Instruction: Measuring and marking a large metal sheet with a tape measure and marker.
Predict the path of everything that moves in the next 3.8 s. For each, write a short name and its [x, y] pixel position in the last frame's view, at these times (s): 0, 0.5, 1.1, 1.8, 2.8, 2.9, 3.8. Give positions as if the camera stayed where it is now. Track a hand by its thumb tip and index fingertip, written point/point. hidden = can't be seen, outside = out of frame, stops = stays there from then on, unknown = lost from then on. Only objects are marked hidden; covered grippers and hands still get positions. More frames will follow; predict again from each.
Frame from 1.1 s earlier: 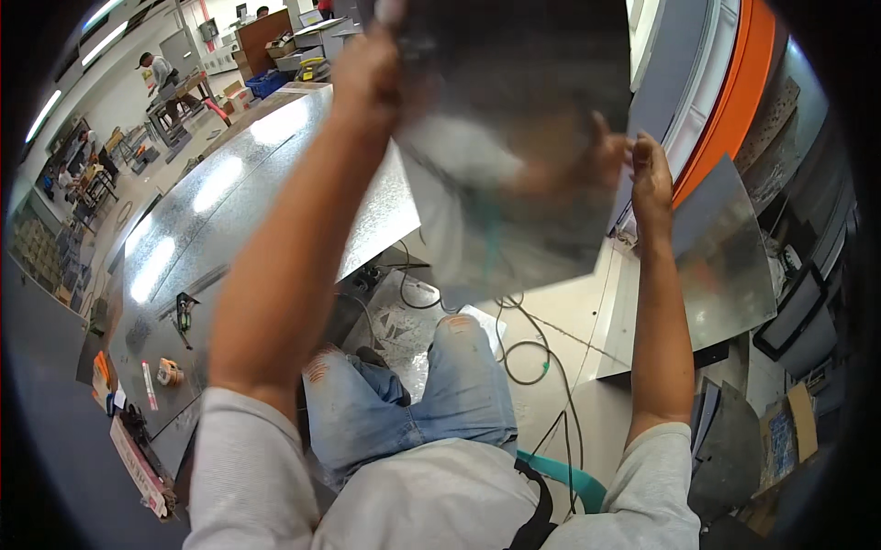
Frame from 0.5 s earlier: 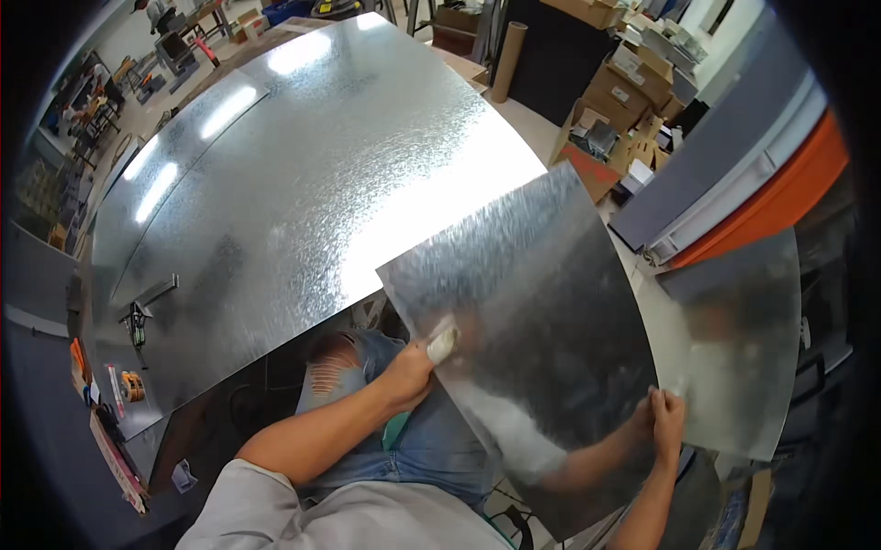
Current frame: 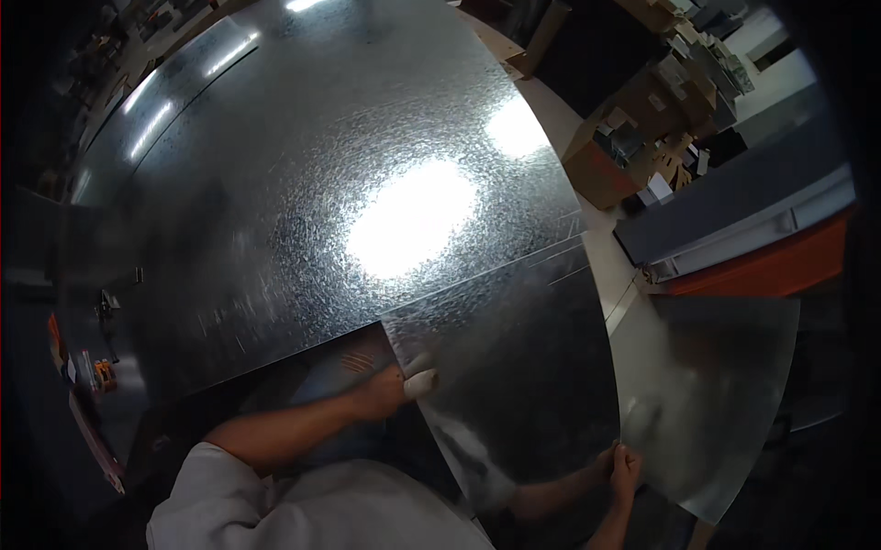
left hand: [430, 376]/[449, 362] [415, 361]/[416, 346] [419, 335]/[427, 326] [449, 322]/[453, 315] [442, 323]/[448, 317] [442, 323]/[449, 318] [414, 327]/[411, 303]
right hand: [621, 444]/[611, 463] [631, 438]/[623, 455] [619, 439]/[608, 458] [636, 429]/[624, 450] [634, 433]/[624, 455] [635, 433]/[625, 454] [615, 445]/[602, 456]

